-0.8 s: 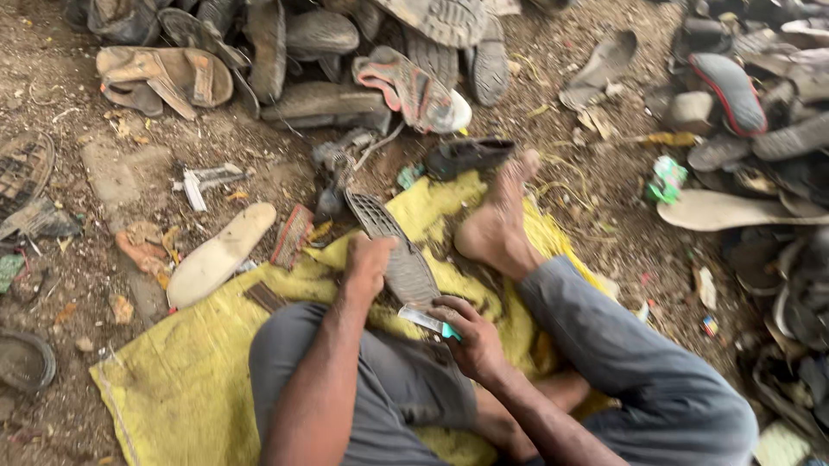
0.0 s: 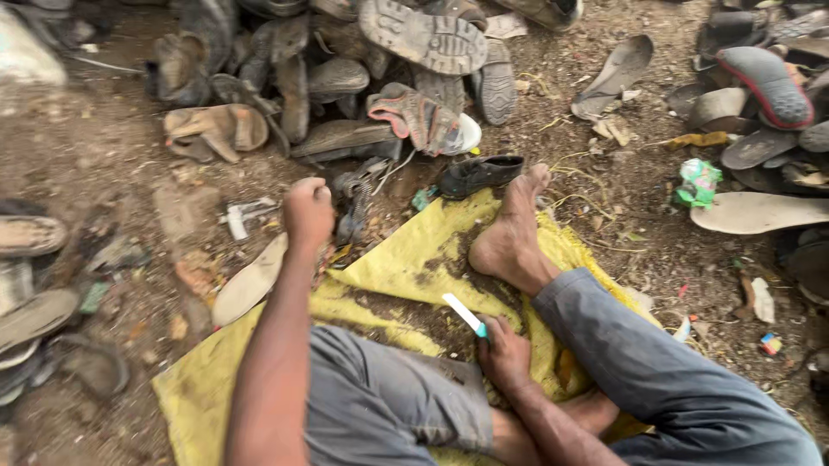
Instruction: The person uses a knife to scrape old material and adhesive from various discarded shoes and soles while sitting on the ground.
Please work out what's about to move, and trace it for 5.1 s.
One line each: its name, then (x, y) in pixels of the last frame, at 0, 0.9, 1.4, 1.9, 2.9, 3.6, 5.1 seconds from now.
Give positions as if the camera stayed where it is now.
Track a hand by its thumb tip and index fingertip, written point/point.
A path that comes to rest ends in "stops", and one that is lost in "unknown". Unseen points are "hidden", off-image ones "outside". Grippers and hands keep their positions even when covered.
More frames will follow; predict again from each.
knife with teal handle: (469, 317) (515, 317) (582, 344) (508, 332) (485, 304) (476, 322) (500, 305)
small worn dark sandal: (359, 185) (438, 247) (443, 267) (459, 266) (454, 269) (447, 280) (468, 279)
left hand: (319, 192)/(318, 184) (460, 254)/(432, 232) (462, 273)/(463, 257) (469, 273)/(458, 259) (467, 277)/(458, 252) (452, 261)/(450, 251) (474, 277)/(449, 247)
right hand: (479, 336)/(479, 320) (504, 325)/(504, 319) (557, 355)/(550, 342) (508, 346)/(506, 345) (487, 309)/(485, 298) (481, 335)/(477, 321) (504, 323)/(506, 298)

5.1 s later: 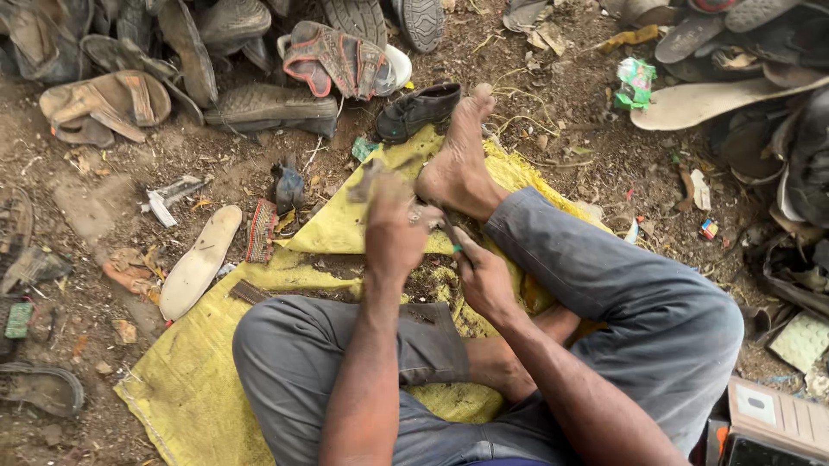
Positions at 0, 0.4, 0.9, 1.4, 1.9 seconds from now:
knife with teal handle: (452, 237) (479, 219) (455, 235) (447, 237) (436, 261)
gray-brown sandal strap scrap: (365, 181) (383, 175) stops
left hand: (422, 212)/(391, 185) (436, 235)/(422, 213) (429, 229)/(418, 227) (428, 225)/(420, 225) (398, 205)/(401, 203)
right hand: (458, 254)/(457, 228) (482, 242)/(482, 217) (470, 253)/(460, 231) (459, 254)/(447, 242) (452, 276)/(440, 268)

